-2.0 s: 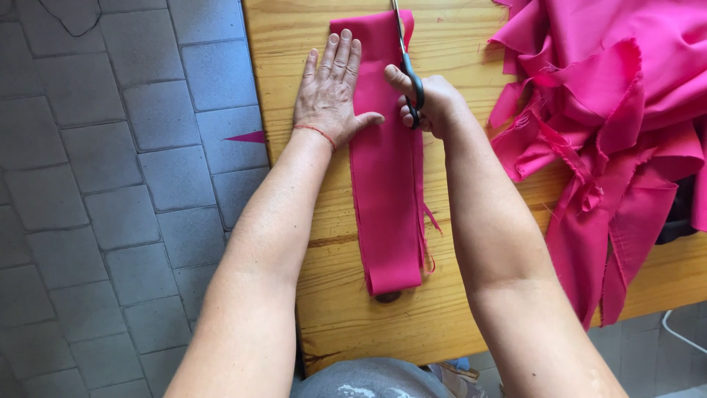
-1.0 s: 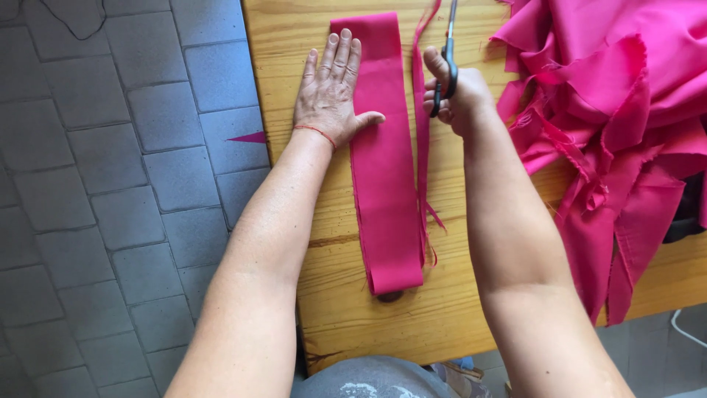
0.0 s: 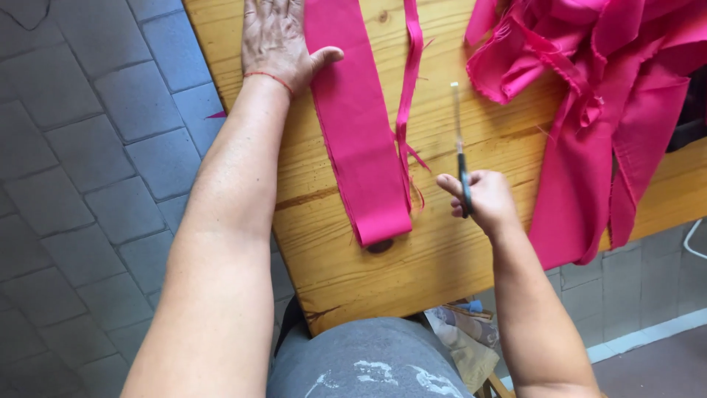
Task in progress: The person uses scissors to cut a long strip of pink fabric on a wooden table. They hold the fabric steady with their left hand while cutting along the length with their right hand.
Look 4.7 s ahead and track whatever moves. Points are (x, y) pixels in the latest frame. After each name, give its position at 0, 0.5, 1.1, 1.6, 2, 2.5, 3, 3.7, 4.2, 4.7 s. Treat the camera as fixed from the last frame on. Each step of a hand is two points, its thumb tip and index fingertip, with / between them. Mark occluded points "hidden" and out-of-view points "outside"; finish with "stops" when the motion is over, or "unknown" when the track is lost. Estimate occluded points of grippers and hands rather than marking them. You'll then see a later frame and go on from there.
black-handled scissors: (462, 159) (417, 297) (394, 292) (392, 288) (395, 305) (421, 280) (455, 166) (436, 230) (392, 301) (388, 289)
thin pink fabric offcut: (405, 105) (405, 105) (405, 105) (405, 105) (405, 105) (405, 105) (388, 106) (425, 110) stops
left hand: (349, 52)/outside (347, 155)/(325, 91) (368, 276)/(365, 238) (361, 265)/(358, 236) (344, 247)/(346, 228) (309, 228)/(317, 197) (340, 251)/(360, 185) (339, 251)/(362, 183) (329, 232)/(327, 227) (340, 238)/(344, 238)
right hand: (435, 182)/(455, 193) (414, 335)/(425, 328) (385, 321)/(396, 322) (381, 315)/(394, 318) (386, 333)/(403, 331) (388, 289)/(402, 285) (413, 186)/(427, 169) (406, 261)/(416, 239) (377, 328)/(388, 336) (383, 311)/(388, 320)

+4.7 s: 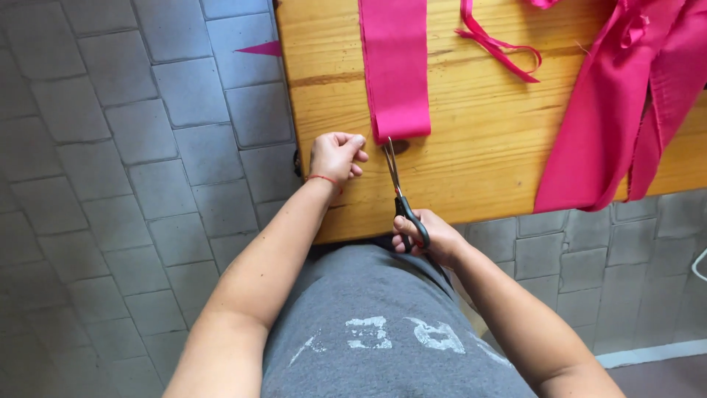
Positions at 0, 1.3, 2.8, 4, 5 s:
black-handled scissors: (400, 199) (394, 194) (392, 182) (390, 170) (388, 157)
left hand: (361, 139)/(364, 144) (381, 129)/(377, 138) (377, 138)/(380, 146) stops
right hand: (392, 216)/(393, 234) (384, 211)/(387, 227) (372, 199)/(389, 217) (374, 188)/(391, 206) (371, 173)/(386, 194)

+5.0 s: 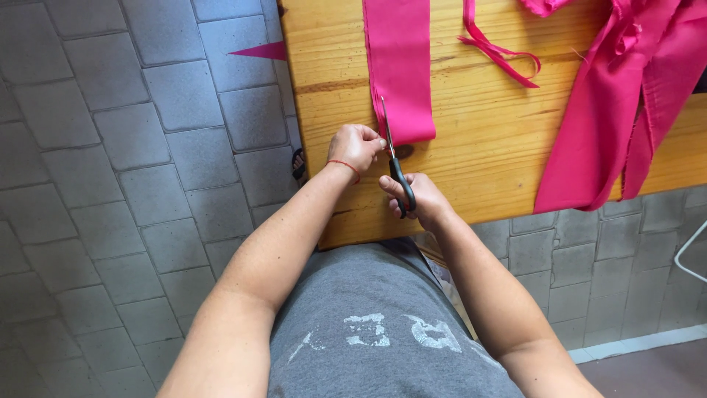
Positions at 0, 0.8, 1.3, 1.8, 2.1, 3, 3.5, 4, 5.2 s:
black-handled scissors: (393, 160) (393, 155) (391, 148) (390, 144) (390, 143) (390, 133) (389, 127) (389, 121) (385, 110)
wide folded pink fabric strip: (398, 39) (397, 38) (397, 36) (396, 36) (397, 34) (397, 33) (397, 32) (397, 30) (396, 24)
right hand: (377, 177)/(391, 197) (377, 172)/(391, 192) (377, 164)/(391, 187) (373, 157)/(388, 180) (374, 155)/(387, 180) (374, 143)/(386, 171) (373, 137)/(386, 165) (373, 132)/(386, 160) (369, 119)/(383, 150)

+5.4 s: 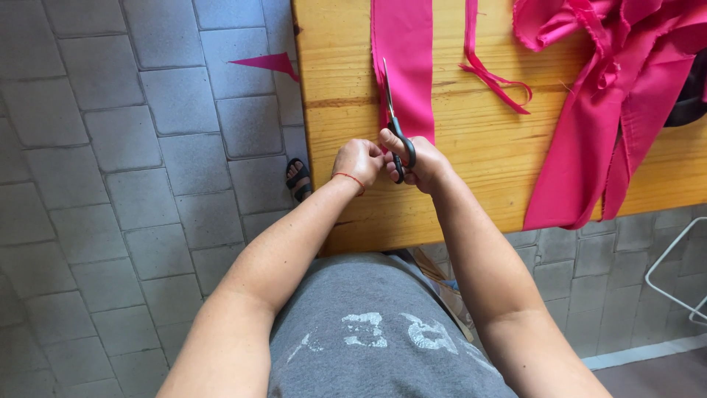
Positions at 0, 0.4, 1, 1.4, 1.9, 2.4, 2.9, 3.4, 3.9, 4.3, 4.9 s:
black-handled scissors: (393, 121) (391, 120) (390, 112) (389, 110) (388, 105) (387, 98) (388, 91) (387, 86) (388, 81) (386, 73) (385, 69)
wide folded pink fabric strip: (404, 48) (403, 47) (404, 47) (402, 46) (402, 44) (402, 43) (402, 41) (402, 37) stops
right hand: (378, 126)/(386, 158) (375, 128)/(385, 159) (372, 123)/(383, 153) (373, 119)/(384, 150) (370, 116)/(382, 147) (368, 112)/(382, 141) (370, 102)/(383, 135) (369, 96)/(382, 130) (369, 89)/(383, 122) (367, 82)/(380, 116) (365, 75)/(380, 110)

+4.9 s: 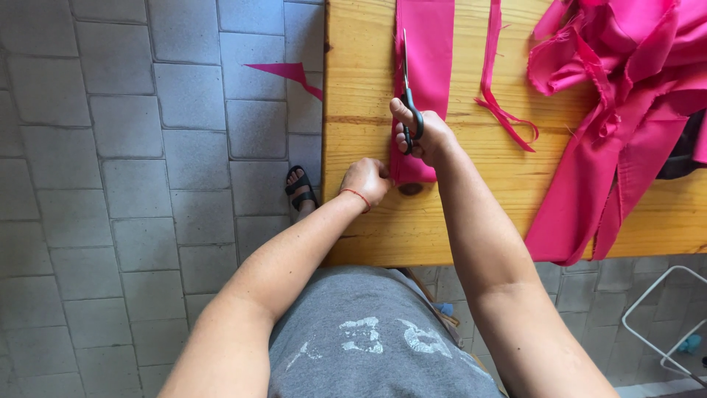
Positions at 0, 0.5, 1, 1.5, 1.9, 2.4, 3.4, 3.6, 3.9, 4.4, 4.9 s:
black-handled scissors: (408, 93) (406, 88) (407, 88) (408, 87) (408, 83) (408, 81) (408, 67) (408, 68) (410, 62) (410, 60) (410, 54)
right hand: (388, 97)/(397, 131) (392, 92)/(393, 127) (393, 91)/(394, 125) (392, 90)/(396, 124) (391, 86)/(395, 122) (393, 83)/(397, 119) (393, 68)/(397, 107) (391, 72)/(398, 108) (391, 66)/(399, 103) (392, 63)/(400, 100) (392, 59)/(405, 100)

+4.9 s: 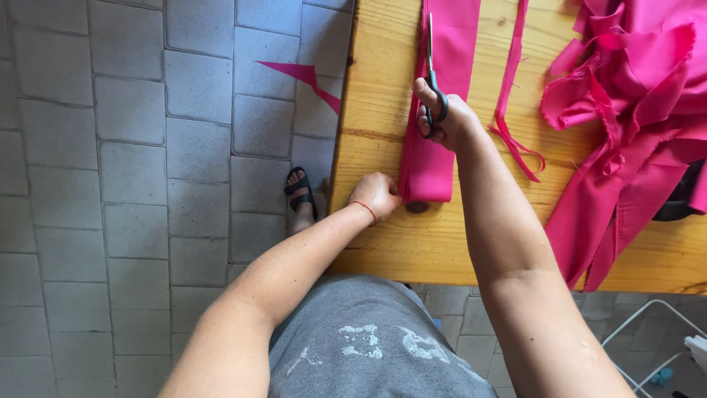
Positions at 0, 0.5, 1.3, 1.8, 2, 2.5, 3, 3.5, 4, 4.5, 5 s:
black-handled scissors: (431, 75) (432, 70) (432, 60) (433, 58) (433, 59) (434, 50) (433, 50) (434, 43) (431, 42) (433, 48) (438, 47)
wide folded pink fabric strip: (447, 73) (449, 71) (448, 67) (449, 67) (450, 66) (450, 65) (450, 63) (450, 59) stops
left hand: (401, 199)/(398, 195) (401, 200)/(398, 195) (402, 200)/(399, 197) (403, 200)/(400, 196) (402, 199)/(399, 196) (401, 199)/(401, 199) (398, 199)/(401, 200) (404, 199)/(401, 196) (404, 198)/(406, 180) (412, 157)/(415, 116) (381, 195)/(425, 138)
right hand: (413, 78)/(420, 119) (413, 72)/(420, 111) (419, 60)/(419, 101) (419, 57)/(420, 98) (417, 62)/(423, 101) (423, 50)/(422, 90) (419, 49)/(428, 92) (417, 44)/(422, 85) (410, 41)/(413, 80) (417, 49)/(416, 87) (423, 48)/(422, 88)

